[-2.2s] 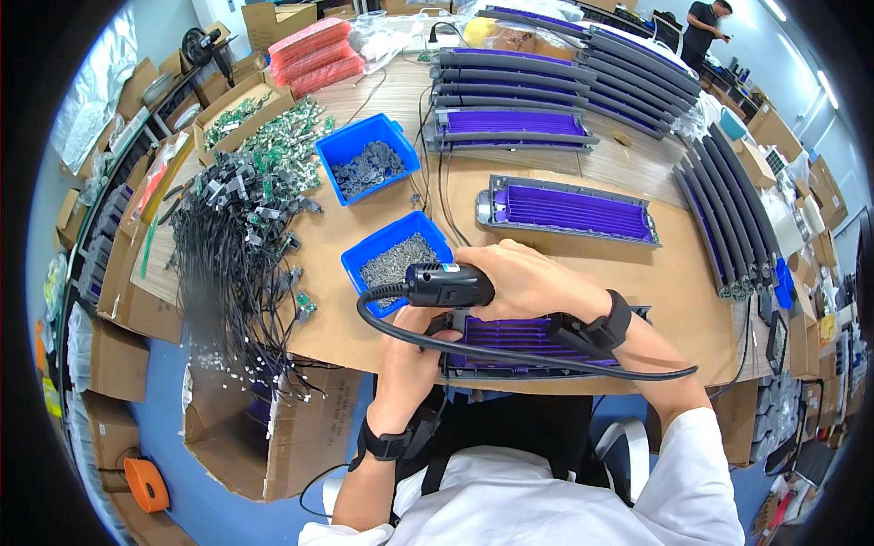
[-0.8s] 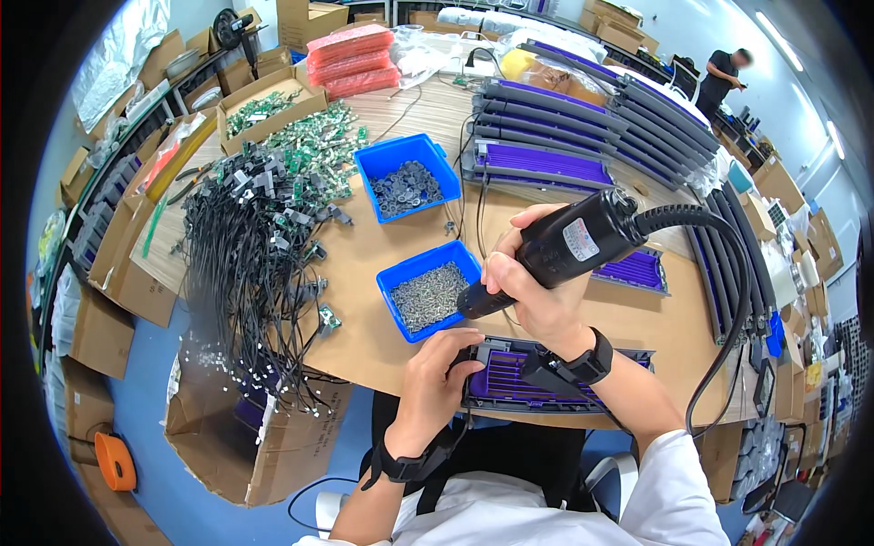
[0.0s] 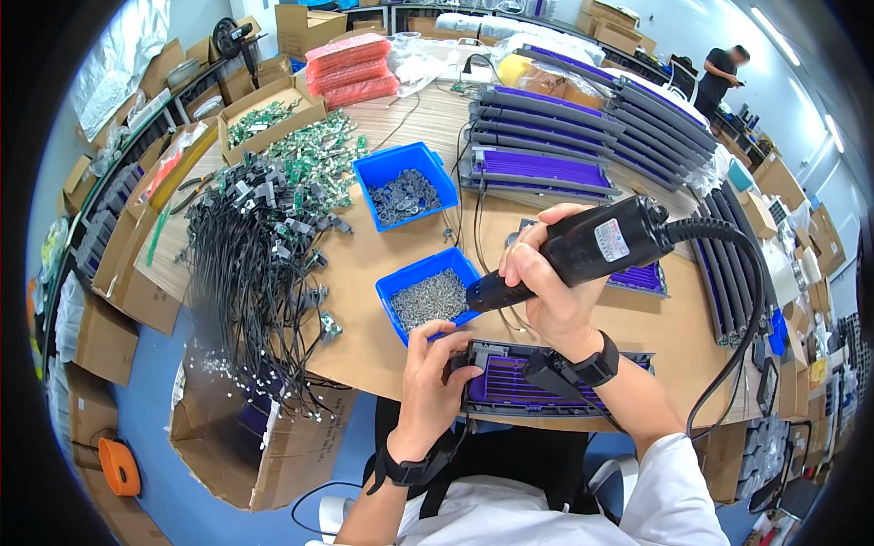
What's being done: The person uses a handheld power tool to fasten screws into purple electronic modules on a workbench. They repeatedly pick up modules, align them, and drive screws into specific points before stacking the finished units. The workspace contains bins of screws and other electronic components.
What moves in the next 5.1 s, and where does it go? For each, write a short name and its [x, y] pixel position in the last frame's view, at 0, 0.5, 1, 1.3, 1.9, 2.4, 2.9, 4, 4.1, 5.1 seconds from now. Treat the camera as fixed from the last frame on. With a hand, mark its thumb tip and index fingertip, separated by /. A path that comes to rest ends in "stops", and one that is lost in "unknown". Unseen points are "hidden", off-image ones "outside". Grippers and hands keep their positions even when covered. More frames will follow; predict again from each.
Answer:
black electric screwdriver: [580, 248] [587, 251] [587, 256] [594, 256] [595, 261] [590, 260] [605, 254] [607, 295] [607, 295] [613, 252]
left hand: [475, 368]/[469, 336] [478, 370]/[467, 318] [476, 370]/[465, 317] [478, 371]/[465, 318] [479, 370]/[467, 322] [478, 369]/[467, 324] [479, 370]/[475, 333] [482, 368]/[479, 342] stops
right hand: [514, 250]/[542, 209] [527, 253]/[553, 209] [523, 258]/[549, 213] [524, 260]/[553, 214] [523, 267]/[551, 220] [522, 268]/[547, 221] [524, 270]/[550, 216] [520, 331]/[545, 274] [519, 332]/[546, 274] [526, 284]/[550, 223]

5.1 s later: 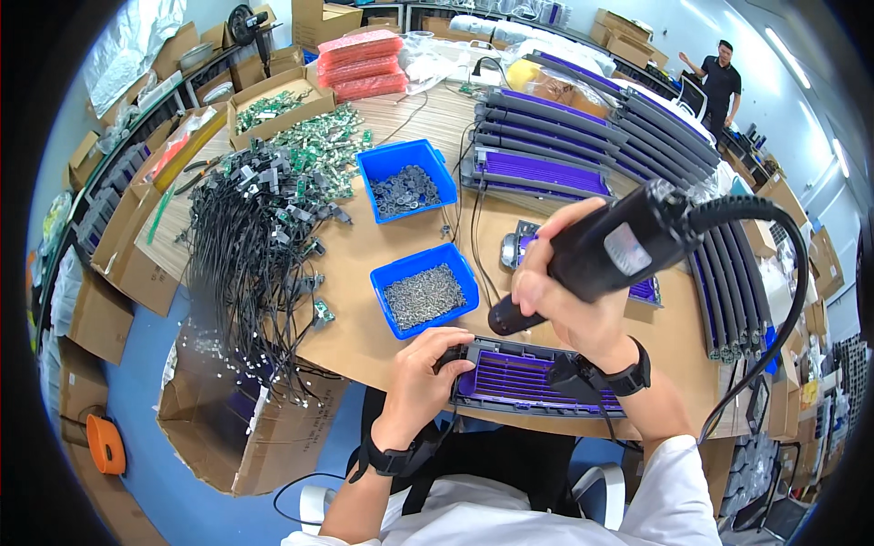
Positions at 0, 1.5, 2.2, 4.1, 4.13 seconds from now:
black electric screwdriver: [604, 253] [566, 239] [573, 244] [527, 285] [528, 286]
left hand: [466, 363]/[468, 336] [468, 366]/[459, 314] [470, 368]/[457, 312] [471, 367]/[464, 338] [471, 367]/[464, 338]
right hand: [517, 279]/[543, 221] [503, 239]/[533, 197] [506, 245]/[535, 202] [445, 325]/[462, 275] [447, 324]/[465, 274]

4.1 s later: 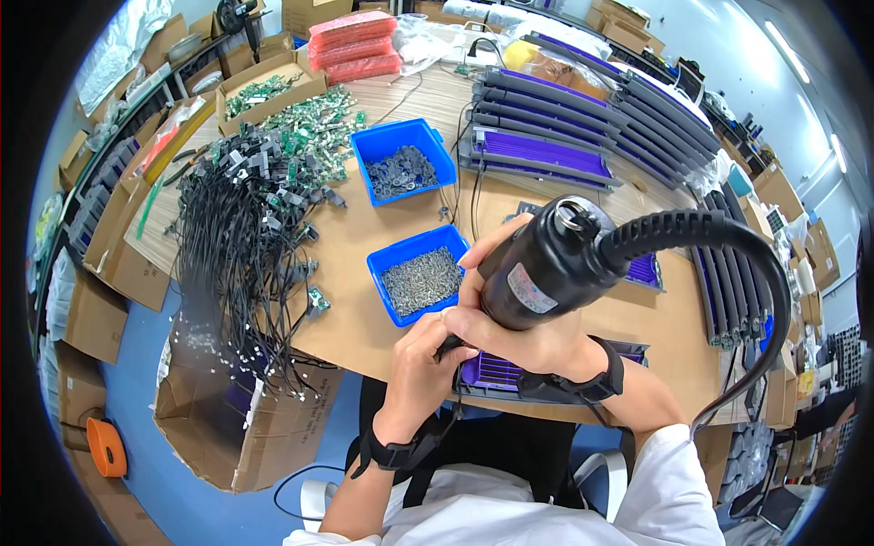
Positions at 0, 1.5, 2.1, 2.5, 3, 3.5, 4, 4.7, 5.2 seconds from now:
black electric screwdriver: [539, 270] [635, 278] [644, 422] [642, 430] [641, 428] [709, 403] [702, 394] [697, 392] [689, 396]
purple and grey module: [546, 370] [552, 369] [558, 388] [562, 388] [563, 390] [648, 179] [554, 145] stops
left hand: [474, 355]/[466, 325] [483, 359]/[468, 321] [476, 395]/[487, 382] [473, 393]/[487, 383] [477, 390]/[482, 380] [550, 143]/[544, 116] [488, 113]/[486, 106] [462, 184]/[481, 183] [440, 189]/[447, 188]
right hand: [453, 312]/[472, 258] [569, 310]/[591, 265] [651, 424]/[655, 390] [646, 430]/[657, 391] [649, 428]/[662, 391] [692, 399]/[717, 377] [697, 395]/[713, 371] [694, 390]/[707, 365] [688, 397]/[700, 369]

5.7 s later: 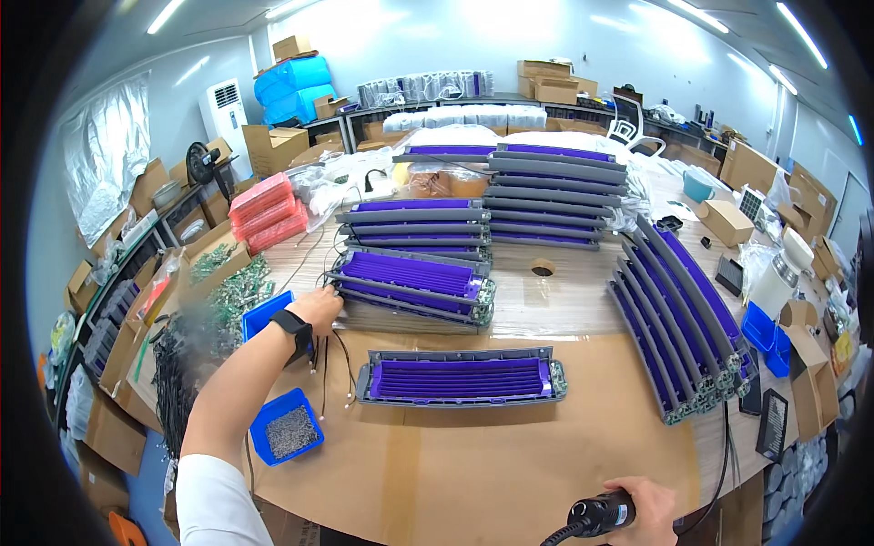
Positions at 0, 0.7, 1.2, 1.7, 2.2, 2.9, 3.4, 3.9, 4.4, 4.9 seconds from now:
black electric screwdriver: [602, 513] [671, 492] [589, 453] [768, 406] [766, 334] [734, 311] [730, 310] [718, 319] [694, 320] [668, 346]
purple and grey module: [460, 378] [479, 388] [449, 484] [460, 471] [449, 473] stops
purple and grey module: [701, 284] [701, 284] [701, 284] [701, 284] [701, 284] [687, 288] [678, 289] [661, 300] [645, 303] [578, 353]
purple and grey module: hidden hidden hidden hidden hidden [683, 304] [672, 306] [657, 319] [652, 317] [598, 324]
purple and grey module: hidden hidden hidden hidden hidden [667, 319] [659, 321] [645, 334] [655, 326] [607, 307]
left hand: [322, 325]/[332, 310] [420, 427]/[449, 364] [389, 511]/[418, 452] [387, 510]/[415, 441] [526, 394]/[523, 342] [701, 294]/[656, 314] [683, 308]/[660, 326] [675, 320]/[670, 314] [646, 330]/[650, 320] [623, 402]/[628, 370]
right hand: [617, 510]/[615, 480] [632, 500]/[664, 468] [585, 476]/[602, 443] [738, 402]/[757, 389] [743, 337]/[758, 328] [720, 344]/[715, 307] [713, 347]/[709, 316] [699, 357]/[694, 322] [674, 359]/[675, 330] [670, 414]/[653, 340]

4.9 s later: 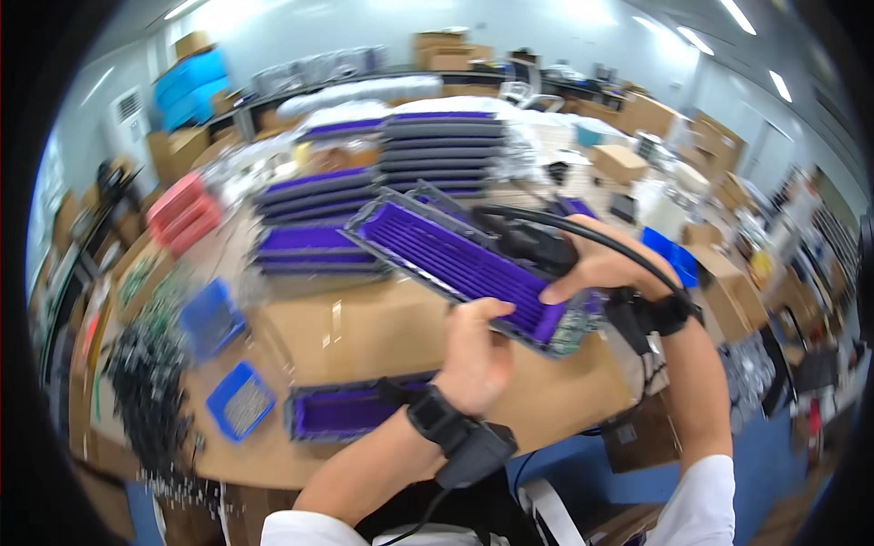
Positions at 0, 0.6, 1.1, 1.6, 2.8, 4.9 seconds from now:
black electric screwdriver: [539, 250] [400, 283] [419, 309] [432, 333] [448, 332] [420, 442]
purple and grey module: [376, 408] [376, 408] [376, 408] [399, 414] [397, 439] [370, 446]
purple and grey module: [464, 270] [354, 325] [364, 344] [361, 365] [366, 383] [366, 383]
purple and grey module: [478, 246] [358, 295] [361, 300] [365, 317] [371, 328] [371, 328]
purple and grey module: [488, 235] [411, 265] [362, 285] [366, 296] [360, 287] [360, 287]
left hand: [514, 304]/[512, 279] [412, 328]/[406, 314] [396, 431]/[401, 400] [334, 469]/[346, 446] [337, 477]/[345, 459] unknown
right hand: [556, 305]/[527, 249] [439, 307]/[409, 282] [452, 313]/[425, 291] [461, 341]/[437, 315] [475, 348]/[460, 321] [446, 442]/[421, 423]

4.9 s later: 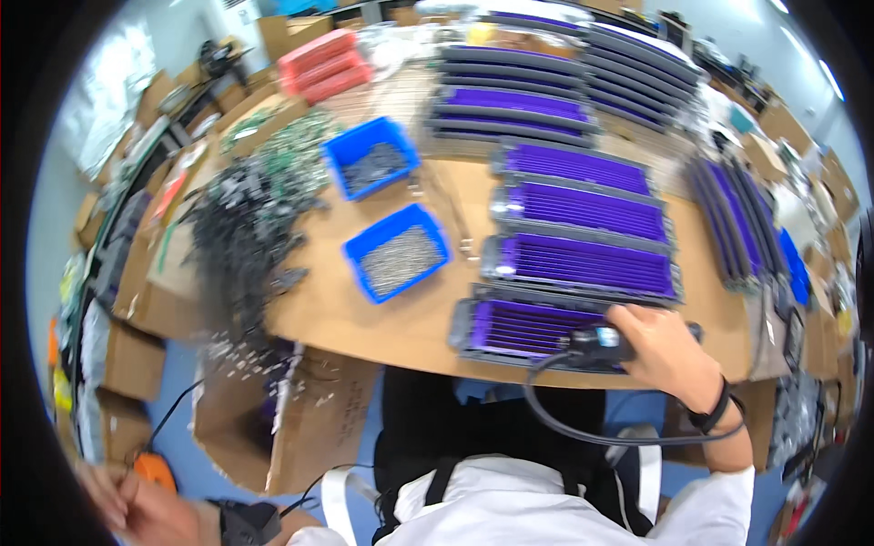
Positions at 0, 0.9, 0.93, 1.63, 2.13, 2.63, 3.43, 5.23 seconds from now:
black electric screwdriver: [601, 347] [612, 343] [614, 344] [605, 278] [604, 273] [598, 277] [504, 273] [504, 292]
black cable with small circuit board: [142, 450] [182, 505] [179, 509] [162, 545] [502, 373] [488, 376] [485, 323] [473, 333]
right hand: [625, 353]/[616, 324] [631, 356]/[623, 323] [634, 355]/[627, 322] [620, 300]/[620, 263] [627, 290]/[621, 258] [624, 290]/[618, 260] [518, 310]/[514, 256] [526, 314]/[520, 274]

